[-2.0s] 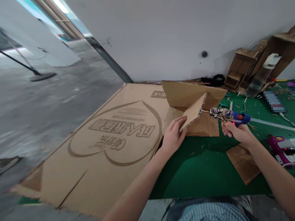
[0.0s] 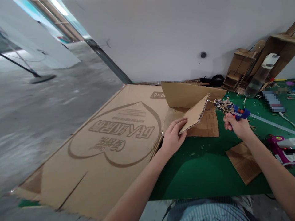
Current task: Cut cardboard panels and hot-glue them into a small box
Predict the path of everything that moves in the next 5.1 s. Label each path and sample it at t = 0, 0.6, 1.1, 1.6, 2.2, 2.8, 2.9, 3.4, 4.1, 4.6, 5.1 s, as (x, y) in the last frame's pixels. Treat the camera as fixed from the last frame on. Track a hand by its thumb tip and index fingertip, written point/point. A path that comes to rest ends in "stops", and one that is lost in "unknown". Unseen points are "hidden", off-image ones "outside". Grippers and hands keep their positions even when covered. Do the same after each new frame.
square cardboard panel: (195, 114) (196, 115) (197, 115) (197, 115) (187, 113) (188, 117) stops
blue hot glue gun: (233, 110) (235, 108) (235, 106) (236, 106) (240, 106) (240, 109) (239, 109) (239, 109) (238, 110) stops
left hand: (184, 129)/(187, 121) (184, 129)/(188, 122) (185, 130)/(189, 123) (185, 130)/(188, 123) (183, 125)/(180, 124) (181, 124)/(178, 121) stops
right hand: (226, 113)/(228, 123) (227, 110)/(230, 119) (228, 108)/(230, 115) (228, 108)/(231, 116) (235, 106)/(228, 113) (236, 112)/(230, 121) (234, 112)/(230, 122) (233, 112)/(231, 121) (231, 112)/(229, 121) (230, 113)/(230, 122) (229, 114)/(230, 124)

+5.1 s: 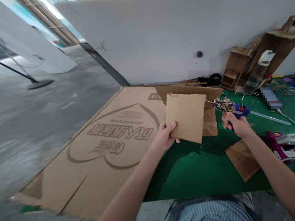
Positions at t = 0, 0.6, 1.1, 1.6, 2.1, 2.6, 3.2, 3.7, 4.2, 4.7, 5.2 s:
square cardboard panel: (186, 117) (185, 117) (186, 117) (185, 117) (184, 116) (185, 117) (184, 116) (184, 115) (183, 115) stops
blue hot glue gun: (233, 108) (232, 109) (233, 109) (232, 109) (230, 110) (231, 110) (231, 110) (230, 111) (229, 112) stops
right hand: (225, 112)/(228, 122) (225, 113)/(228, 123) (225, 112)/(229, 122) (224, 113)/(227, 123) (223, 114)/(227, 124) (225, 113)/(222, 121) (225, 113)/(224, 123) (222, 115)/(224, 124) (221, 117)/(225, 127) stops

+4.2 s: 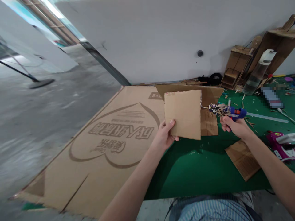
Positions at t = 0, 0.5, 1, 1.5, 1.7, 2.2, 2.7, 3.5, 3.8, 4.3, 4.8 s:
right hand: (222, 116)/(225, 126) (220, 117)/(225, 126) (221, 118)/(224, 127) (222, 117)/(221, 126) (221, 117)/(223, 127) (219, 118)/(223, 127) (218, 119)/(225, 128) stops

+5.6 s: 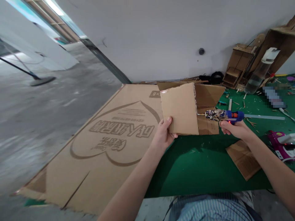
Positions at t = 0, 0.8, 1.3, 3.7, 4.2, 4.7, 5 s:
square cardboard panel: (179, 109) (178, 108) (179, 109) (175, 106) stops
right hand: (219, 122)/(226, 131) (217, 125)/(225, 132) (219, 122)/(219, 130) (218, 125)/(220, 133) (216, 126)/(220, 132) (215, 126)/(223, 134) (215, 127)/(223, 134)

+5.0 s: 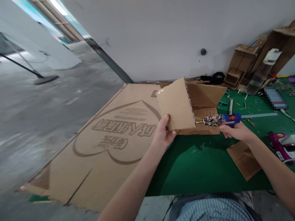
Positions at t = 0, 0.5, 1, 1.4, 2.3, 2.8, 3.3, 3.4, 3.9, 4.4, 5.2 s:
square cardboard panel: (176, 105) (175, 104) (175, 104) (175, 104) (176, 105) (180, 106) (198, 113) (204, 118) (230, 110) (239, 109) (234, 107)
blue hot glue gun: (224, 120) (223, 121) (223, 122) (223, 120) (246, 107) (256, 112) stops
partly built cardboard box: (198, 108) (198, 108) (198, 108) (198, 108) (198, 108) (198, 108) (198, 108) (198, 108) (198, 108) (194, 110) (197, 120)
left hand: (170, 114)/(170, 115) (170, 114)/(170, 115) (169, 114)/(169, 115) (169, 114)/(169, 115) (169, 116)/(168, 116) (173, 118)/(172, 112) (191, 124)/(191, 118) (198, 129)/(200, 123) (203, 134)/(205, 131) (176, 99)/(174, 95) (177, 121)/(175, 119)
right hand: (216, 127)/(224, 134) (216, 128)/(224, 134) (215, 129)/(223, 134) (217, 127)/(215, 131) (246, 113)/(251, 106) (255, 110)/(261, 104) (206, 149)/(200, 139) (204, 144)/(199, 134) (237, 128)/(237, 120) (243, 122)/(245, 122) (241, 113)/(242, 110)

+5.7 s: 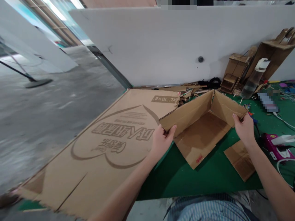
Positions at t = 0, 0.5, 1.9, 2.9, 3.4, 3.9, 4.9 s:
left hand: (175, 126)/(174, 124) (176, 126)/(174, 122) (179, 124)/(176, 114) stops

